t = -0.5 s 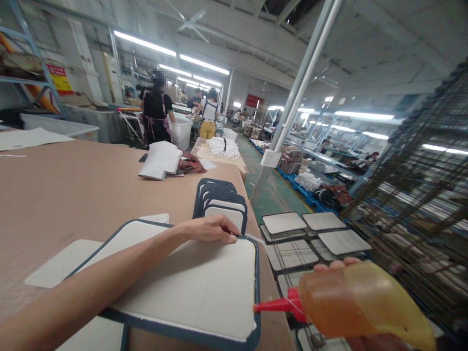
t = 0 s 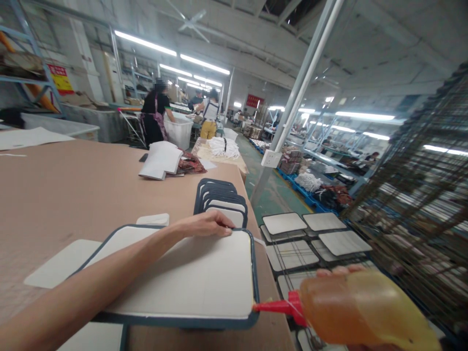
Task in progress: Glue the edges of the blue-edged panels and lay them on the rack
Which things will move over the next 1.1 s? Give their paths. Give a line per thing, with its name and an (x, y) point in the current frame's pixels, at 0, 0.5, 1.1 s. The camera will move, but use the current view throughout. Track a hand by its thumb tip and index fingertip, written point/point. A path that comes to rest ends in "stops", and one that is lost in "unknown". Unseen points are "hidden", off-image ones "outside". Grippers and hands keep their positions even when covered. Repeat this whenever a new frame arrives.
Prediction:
blue-edged white panel: (175, 276) (179, 280) (195, 285)
left hand: (235, 235)/(230, 246) (228, 223)/(230, 228) (228, 224)/(226, 226)

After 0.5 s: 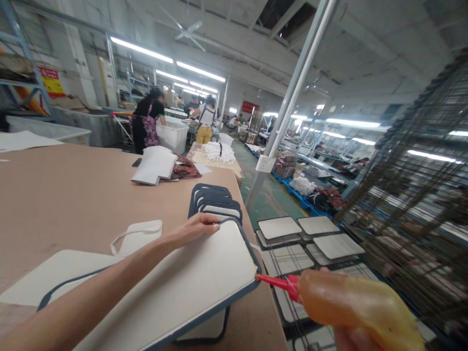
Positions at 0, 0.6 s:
blue-edged white panel: (172, 291) (189, 294)

